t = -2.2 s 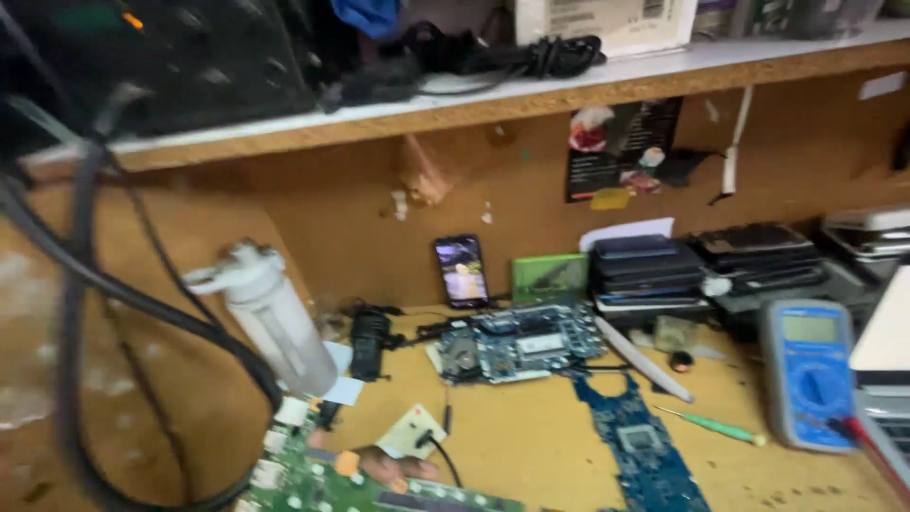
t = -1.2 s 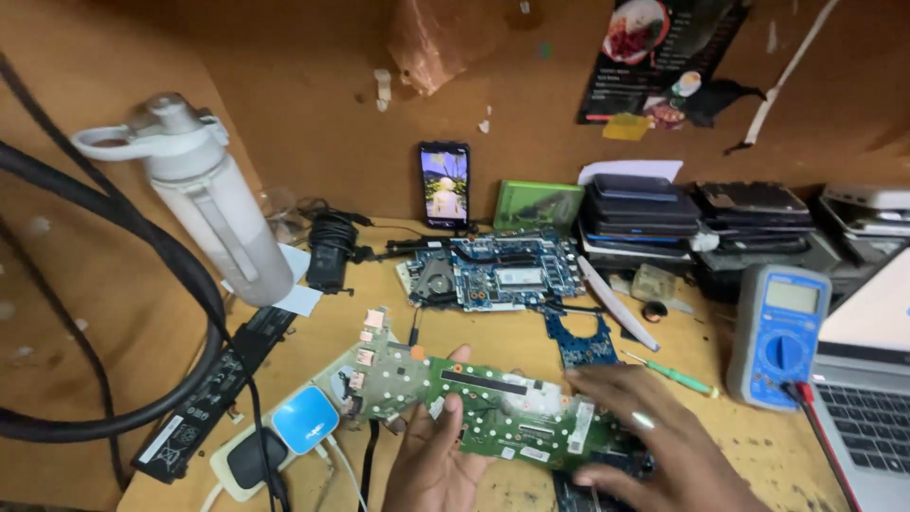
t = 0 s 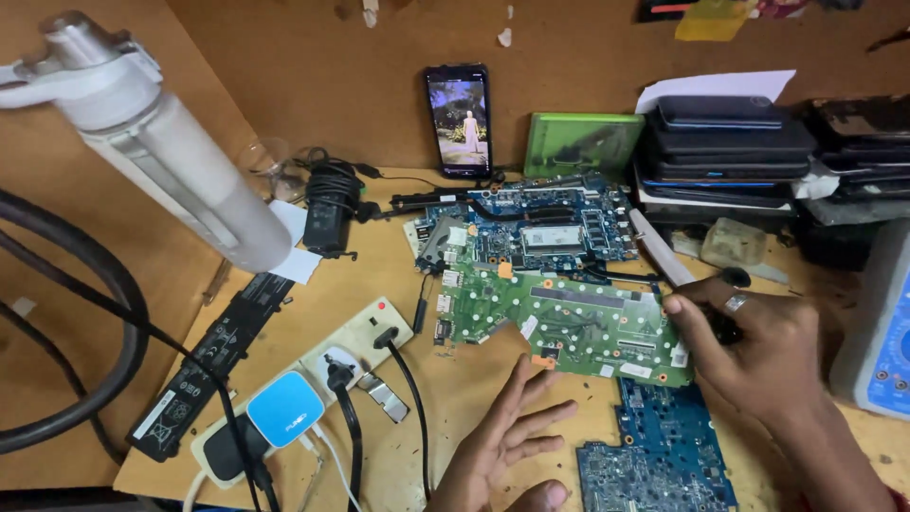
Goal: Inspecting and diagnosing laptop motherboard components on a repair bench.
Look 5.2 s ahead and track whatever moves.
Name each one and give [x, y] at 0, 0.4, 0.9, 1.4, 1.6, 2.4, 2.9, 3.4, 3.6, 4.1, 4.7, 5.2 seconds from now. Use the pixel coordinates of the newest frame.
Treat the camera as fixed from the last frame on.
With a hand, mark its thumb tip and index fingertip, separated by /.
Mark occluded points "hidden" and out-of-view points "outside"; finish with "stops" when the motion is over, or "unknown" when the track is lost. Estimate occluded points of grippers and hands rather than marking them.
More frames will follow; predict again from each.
green motherboard with copper heat shield: [569, 323] [562, 325] [564, 325] [571, 326] [571, 326] [573, 331] [551, 322] [550, 306] [554, 307] [545, 308] [508, 370] [512, 376]
left hand: [560, 466]/[525, 354] [541, 456]/[520, 347] [533, 463]/[515, 354] [529, 467]/[520, 356] [527, 471]/[517, 356] [541, 485]/[527, 368] [523, 480]/[505, 360] [529, 468]/[491, 350] [525, 466]/[495, 351] [511, 457]/[480, 338] [497, 432]/[498, 357] [481, 419]/[479, 393]
right hand: [674, 303]/[674, 304] [674, 301]/[678, 303] [679, 306]/[680, 317] [679, 308]/[682, 316] [680, 307]/[681, 317] [680, 309]/[678, 314] [666, 322]/[658, 292] [682, 338]/[659, 307] [699, 343]/[665, 304] [683, 357]/[662, 315] [629, 413]/[603, 379] [611, 430]/[607, 310]

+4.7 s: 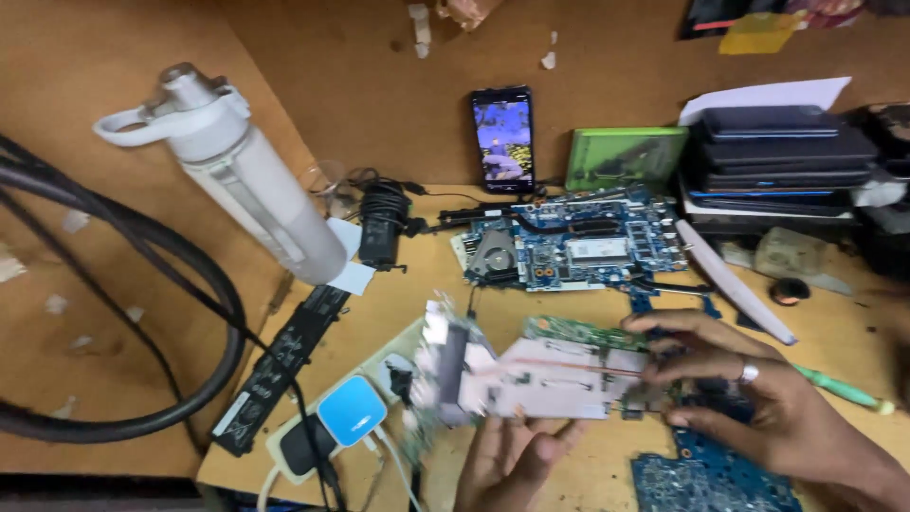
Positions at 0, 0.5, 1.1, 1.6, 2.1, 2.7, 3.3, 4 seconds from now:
green motherboard with copper heat shield: [547, 377] [551, 384] [555, 391] [555, 394] [559, 392] [560, 388] stops
left hand: [539, 434]/[537, 365] [521, 425]/[518, 400] [515, 430]/[508, 435] [517, 433]/[519, 439] [523, 428]/[511, 457] [529, 431]/[509, 463] [521, 427]/[501, 467] [519, 431]/[523, 458]
right hand: [669, 420]/[643, 387] [651, 439]/[645, 320] [662, 434]/[677, 323] [672, 431]/[682, 323] [667, 429]/[673, 317] [666, 421]/[663, 304] stops

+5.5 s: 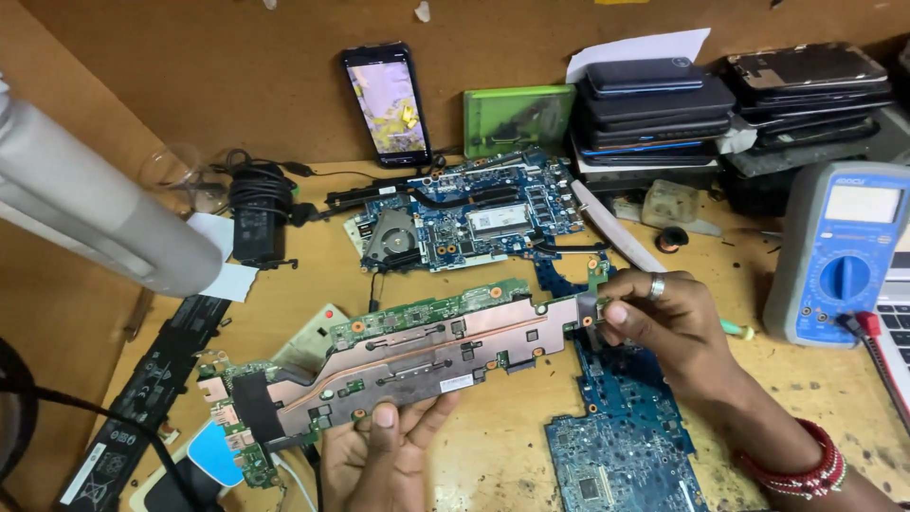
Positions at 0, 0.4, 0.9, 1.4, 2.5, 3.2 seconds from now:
green motherboard with copper heat shield: [412, 367] [412, 364] [416, 365] [424, 361] [443, 355] [438, 361]
left hand: [380, 409]/[374, 374] [383, 408]/[367, 360] [383, 408]/[376, 380] [393, 407]/[410, 431] [412, 399]/[448, 418] [384, 416]/[388, 370]
right hand: [607, 309]/[587, 317] [618, 312]/[594, 311] [618, 309]/[593, 308] [614, 309]/[594, 309] [614, 293]/[606, 305] [649, 270]/[628, 279]

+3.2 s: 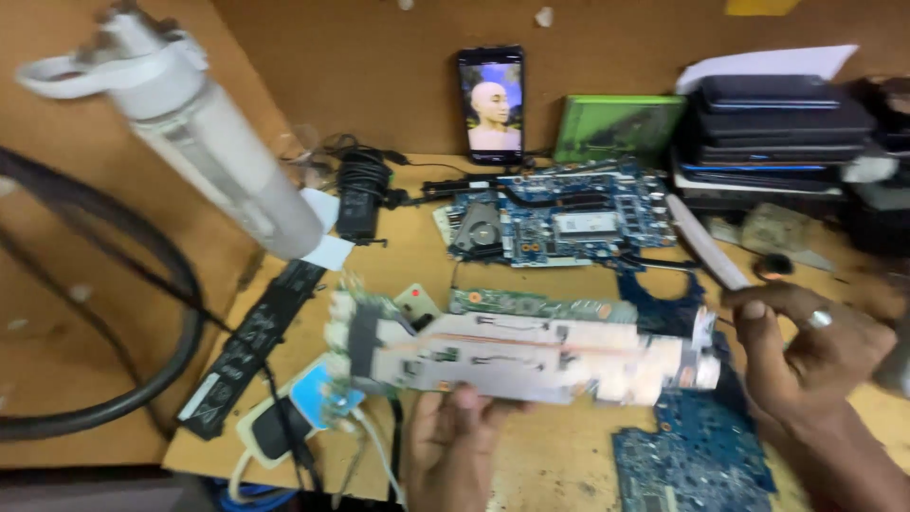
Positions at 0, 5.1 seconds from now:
right hand: [759, 294]/[730, 301] outside

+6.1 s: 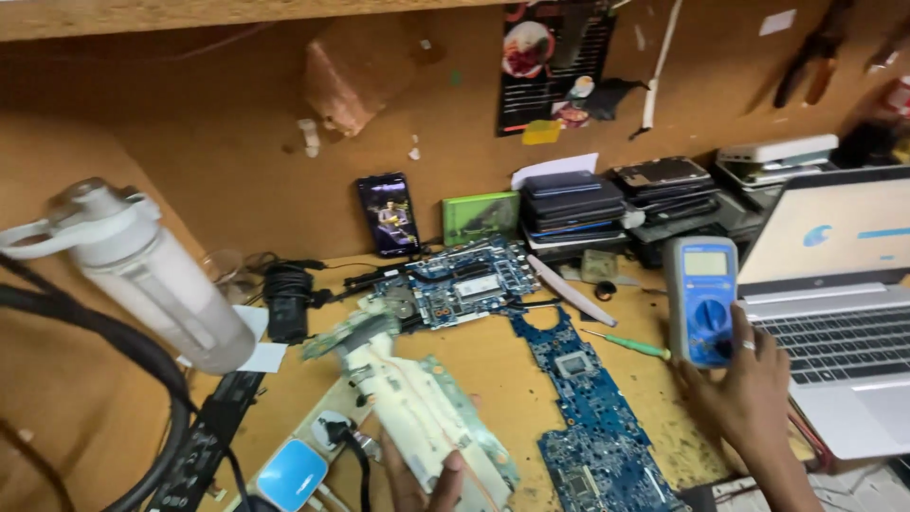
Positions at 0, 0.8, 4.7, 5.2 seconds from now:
green motherboard with copper heat shield: [427, 424] [497, 415] hidden hidden
blue digital multimeter: [705, 302] [667, 314] [682, 307] [682, 307]
left hand: [464, 447]/[394, 400] [528, 455]/[486, 398] unknown
right hand: [678, 361]/[737, 305] [638, 384]/[687, 324] [874, 256]/[809, 256] outside/[879, 156]

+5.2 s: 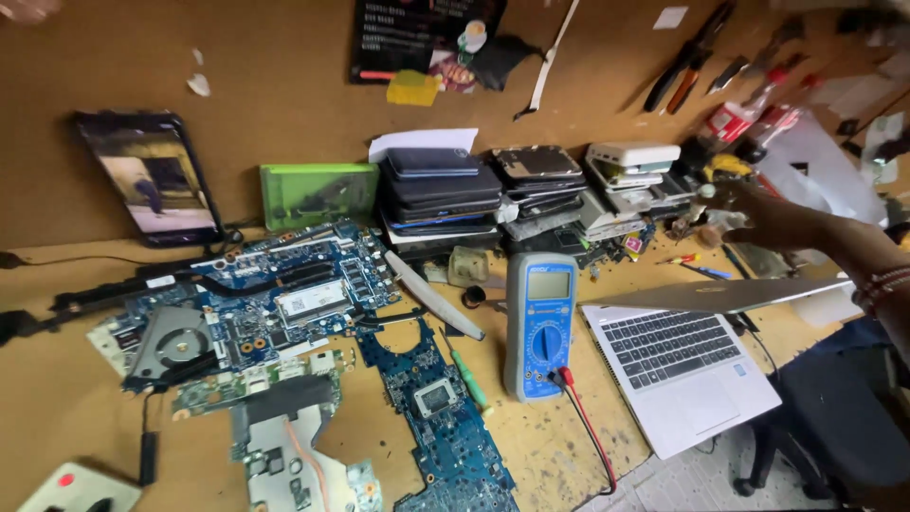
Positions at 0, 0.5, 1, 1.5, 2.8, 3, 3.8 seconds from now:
screwdriver with white wrapped handle: [697, 208] [804, 188] [725, 267] [665, 427] outside outside outside
right hand: [724, 238]/[705, 184] [808, 235]/[819, 166] [795, 329]/[799, 234] [700, 431]/[737, 412] outside outside outside

